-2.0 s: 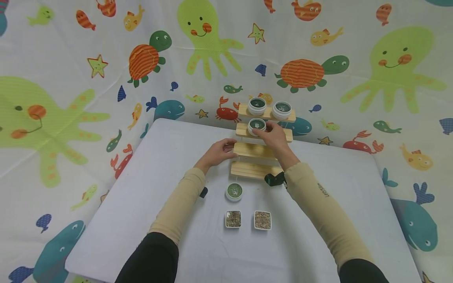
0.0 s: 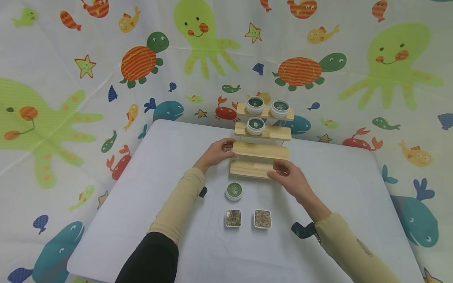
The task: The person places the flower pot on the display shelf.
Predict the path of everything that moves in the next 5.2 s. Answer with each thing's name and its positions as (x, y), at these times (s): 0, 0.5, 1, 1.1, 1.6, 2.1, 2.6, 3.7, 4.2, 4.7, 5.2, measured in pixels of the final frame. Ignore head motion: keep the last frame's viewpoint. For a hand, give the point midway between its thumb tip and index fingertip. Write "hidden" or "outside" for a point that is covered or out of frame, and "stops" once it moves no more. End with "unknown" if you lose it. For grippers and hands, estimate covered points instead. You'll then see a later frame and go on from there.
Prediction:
square white pot with light pebbles: (263, 219) (263, 219) (263, 219) (263, 219) (263, 219) (263, 219) (262, 219) (265, 192) (271, 171) (273, 150) (276, 139)
right hand: (268, 167) (267, 184) (263, 197) (262, 200) (259, 211) (258, 218) (257, 220) (261, 193) (267, 172) (270, 150) (274, 139)

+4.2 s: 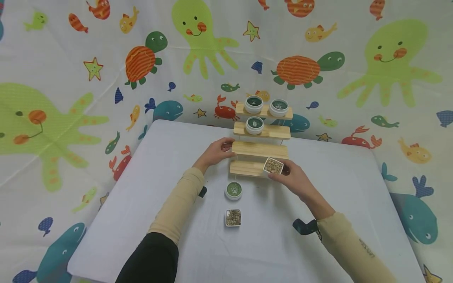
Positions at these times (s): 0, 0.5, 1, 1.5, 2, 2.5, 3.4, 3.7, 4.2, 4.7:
square white pot with light pebbles: (273, 167) (275, 147) (277, 136) (277, 131) (276, 128) stops
right hand: (269, 168) (271, 146) (274, 136) (274, 131) (273, 127) (274, 125) (282, 132) (282, 139) (269, 154) (254, 168)

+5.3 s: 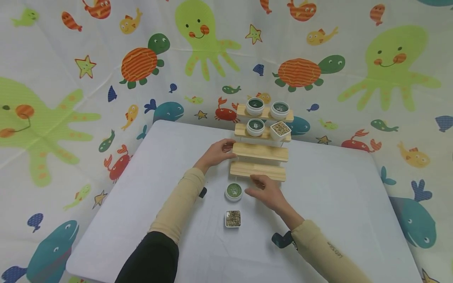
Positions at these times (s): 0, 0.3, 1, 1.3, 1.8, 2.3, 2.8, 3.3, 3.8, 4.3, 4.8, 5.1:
round white pot with light green succulent: (234, 192) (234, 192) (234, 192) (234, 192) (234, 192) (235, 190) (242, 178) (248, 166) (253, 155) (254, 149) stops
right hand: (245, 184) (240, 187) (233, 192) (231, 192) (230, 192) (231, 190) (239, 178) (245, 165) (249, 154) (250, 149) stops

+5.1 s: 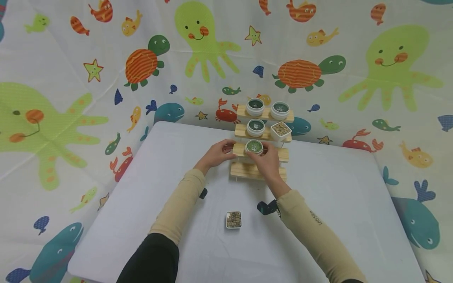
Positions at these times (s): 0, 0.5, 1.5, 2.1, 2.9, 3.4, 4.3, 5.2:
square white pot with darker pebbles: (234, 220) (234, 220) (234, 220) (234, 220) (234, 220) (233, 221) (232, 219) (248, 191)
right hand: (249, 148) (250, 148) (253, 179) (245, 201) (233, 218) (230, 219) (228, 219) (245, 191)

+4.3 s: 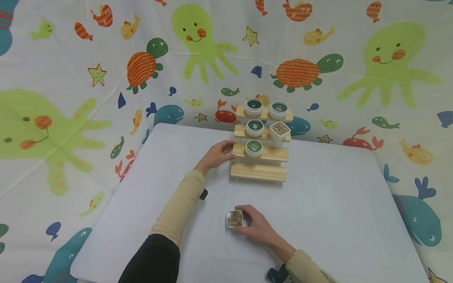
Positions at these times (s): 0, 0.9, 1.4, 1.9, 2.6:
square white pot with darker pebbles: (234, 219) (250, 190) (258, 178) (266, 166) (275, 152)
right hand: (230, 219) (246, 191) (254, 177) (263, 165) (272, 151)

